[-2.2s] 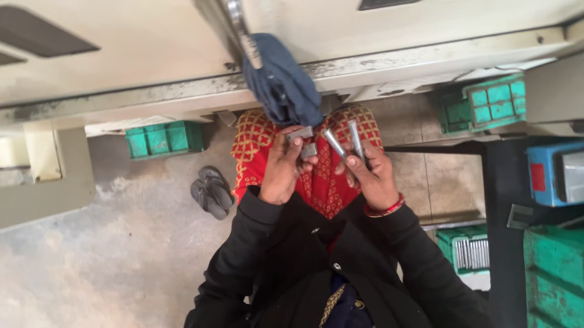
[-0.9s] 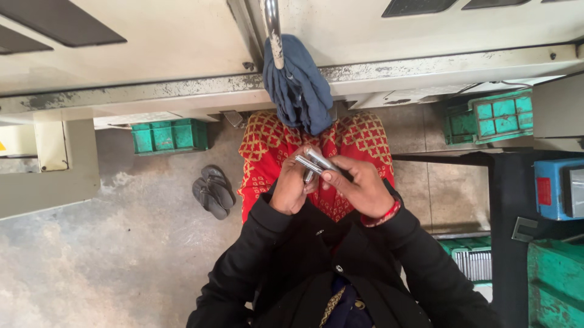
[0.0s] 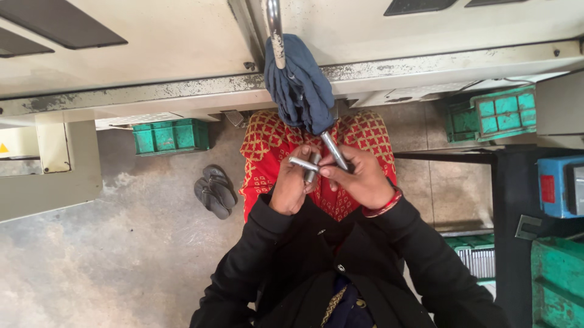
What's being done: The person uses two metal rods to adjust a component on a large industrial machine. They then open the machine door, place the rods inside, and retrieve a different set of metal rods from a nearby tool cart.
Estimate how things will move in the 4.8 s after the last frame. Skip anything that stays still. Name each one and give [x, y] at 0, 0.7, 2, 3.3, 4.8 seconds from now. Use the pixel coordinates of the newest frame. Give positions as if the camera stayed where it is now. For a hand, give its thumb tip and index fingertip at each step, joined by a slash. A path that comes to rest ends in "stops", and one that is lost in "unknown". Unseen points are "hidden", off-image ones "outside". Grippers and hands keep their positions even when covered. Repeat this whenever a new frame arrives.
metal gauge plate with keyhole slot: [312, 168] [382, 172] [529, 194] stops
U-shaped metal gauge plate: [528, 227] [528, 227] hidden [311, 169] [311, 176]
pair of shiny steel rods: [327, 159] [393, 163] [377, 170] [326, 161] [321, 162]
left hand: [305, 148]/[317, 156] [369, 161]/[374, 149] [374, 166]/[381, 147] [304, 153]/[318, 157] [309, 155]/[319, 161]
right hand: [323, 171]/[321, 164] [387, 170]/[382, 166] [374, 178]/[385, 165] [321, 173]/[325, 172] [321, 174]/[324, 171]

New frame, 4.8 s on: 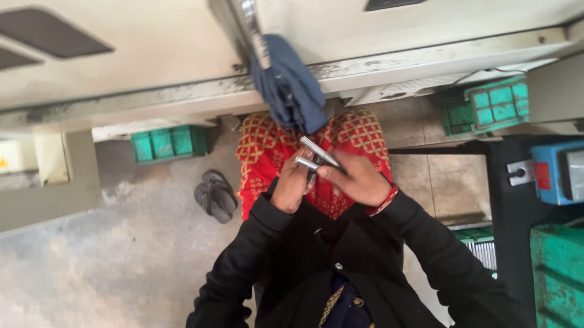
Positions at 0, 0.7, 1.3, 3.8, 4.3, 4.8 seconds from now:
U-shaped metal gauge plate: [312, 173] [439, 192] [517, 220] outside stops
pair of shiny steel rods: [320, 159] [414, 185] [477, 237] hidden hidden hidden
left hand: [309, 153]/[319, 158] [399, 183]/[405, 181] [431, 198]/[434, 189] unknown
right hand: [321, 172]/[324, 168] [405, 192]/[397, 186] [481, 231]/[476, 227] [524, 205]/[524, 205] outside outside

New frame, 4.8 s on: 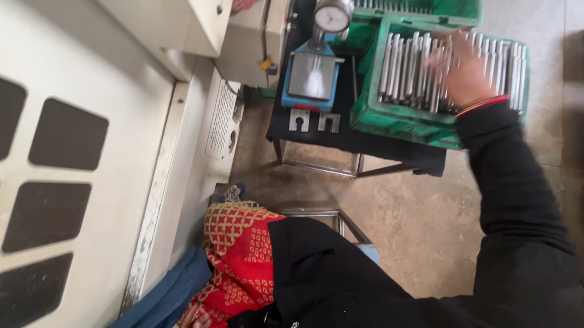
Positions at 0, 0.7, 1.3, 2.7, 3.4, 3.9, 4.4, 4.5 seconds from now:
left hand: [201, 305]/[193, 293] [206, 298]/[198, 287] [207, 309]/[203, 294] outside outside outside outside outside
right hand: [433, 58]/[449, 29] [488, 43]/[494, 33] [526, 25]/[546, 6] outside outside outside outside outside

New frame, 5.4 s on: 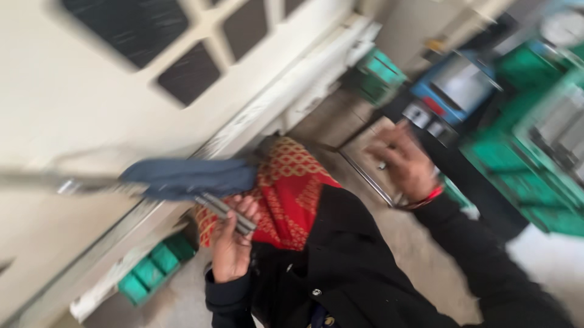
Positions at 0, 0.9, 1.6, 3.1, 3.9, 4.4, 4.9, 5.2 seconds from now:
stepped steel rod: [222, 212] [249, 202] [229, 246] outside outside outside outside outside
stepped steel rod: [229, 211] [259, 199] [224, 245] [25, 229] [39, 221] [36, 224] [42, 228] [37, 229]
left hand: [230, 213]/[238, 199] [265, 204]/[272, 192] [208, 245]/[227, 216] outside outside outside outside outside
right hand: [385, 156]/[371, 146] [376, 148]/[370, 136] [224, 266]/[199, 276] outside [22, 245]/[5, 252] [12, 244]/[0, 254] [16, 248]/[3, 261] [6, 248]/outside

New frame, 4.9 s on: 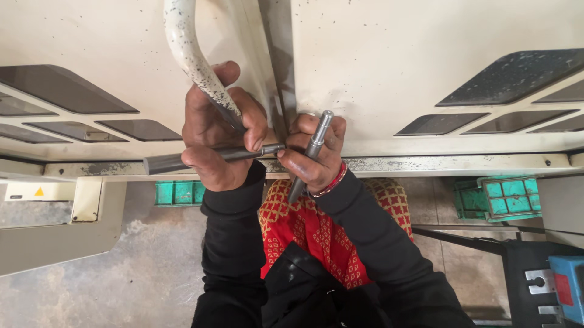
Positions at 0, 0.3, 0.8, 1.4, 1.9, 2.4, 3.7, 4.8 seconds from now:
left hand: [182, 159]/[225, 65] [182, 160]/[225, 65] [195, 155]/[230, 60] [193, 161]/[231, 59] [195, 161]/[229, 57] [197, 161]/[231, 59] [194, 160]/[231, 58] [142, 183]/[211, 59]

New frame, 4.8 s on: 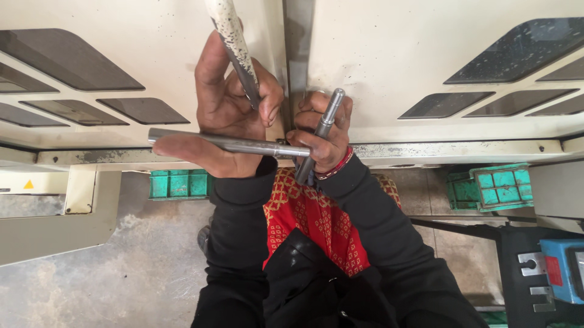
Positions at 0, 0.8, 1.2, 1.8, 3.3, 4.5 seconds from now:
left hand: [152, 161]/[222, 32] [154, 157]/[211, 36] stops

